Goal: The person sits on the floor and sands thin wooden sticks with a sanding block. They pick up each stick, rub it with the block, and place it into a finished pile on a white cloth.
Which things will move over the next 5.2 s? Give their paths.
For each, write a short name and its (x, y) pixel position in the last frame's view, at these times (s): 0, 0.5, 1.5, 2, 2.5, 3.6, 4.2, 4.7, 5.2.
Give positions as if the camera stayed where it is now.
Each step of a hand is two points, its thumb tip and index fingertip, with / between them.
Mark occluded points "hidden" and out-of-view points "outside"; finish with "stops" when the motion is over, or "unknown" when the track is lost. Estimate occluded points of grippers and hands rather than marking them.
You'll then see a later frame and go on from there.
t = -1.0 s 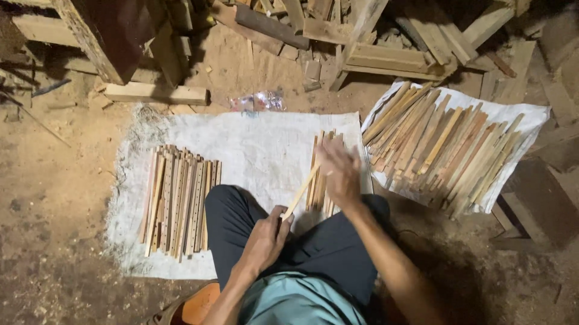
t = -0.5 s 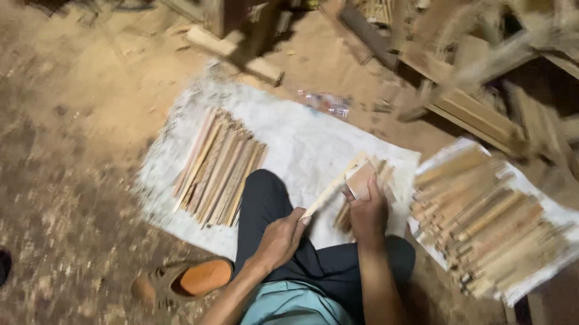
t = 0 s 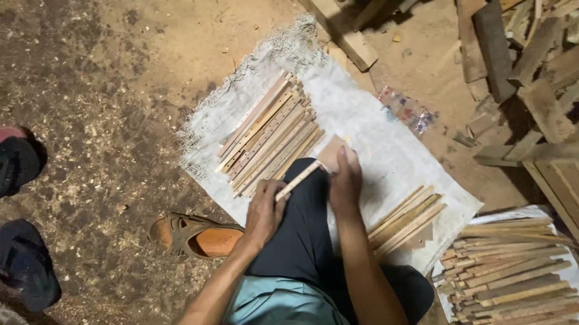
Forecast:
thin pale wooden stick: (306, 173) (267, 157) (309, 146) stops
tan square sanding block: (333, 153) (293, 137) (417, 216) (425, 246) (419, 241) (458, 239) (472, 261) (520, 276) (506, 276)
thin wooden stick with holes: hidden hidden hidden (447, 223) (448, 219) (474, 230) (514, 256) (493, 269) (493, 273)
left hand: (287, 197)/(286, 188) (257, 178)/(257, 169) (381, 205)/(381, 195) (409, 244)/(403, 235) (402, 237)/(404, 228) (427, 249)/(424, 245) (445, 264)/(444, 262) (435, 271)/(435, 262) (433, 272)/(426, 264)
right hand: (344, 147)/(341, 147) (292, 130)/(298, 131) (421, 211)/(421, 211) (436, 243)/(430, 242) (428, 236)/(424, 235) (468, 233)/(463, 229) (460, 262)/(467, 244) (499, 272)/(509, 248) (487, 278)/(495, 252)

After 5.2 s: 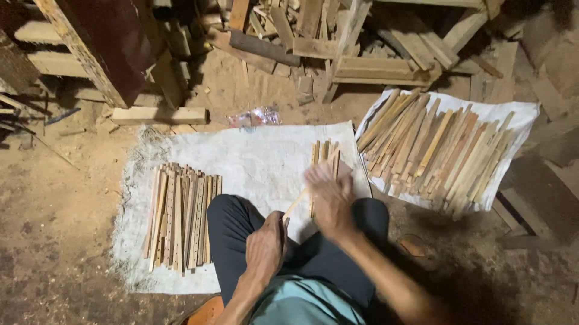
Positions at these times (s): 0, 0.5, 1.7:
tan square sanding block: (324, 181) (307, 199) (306, 194)
right hand: (321, 192)/(304, 175) (305, 204)/(294, 189) (308, 203)/(291, 184)

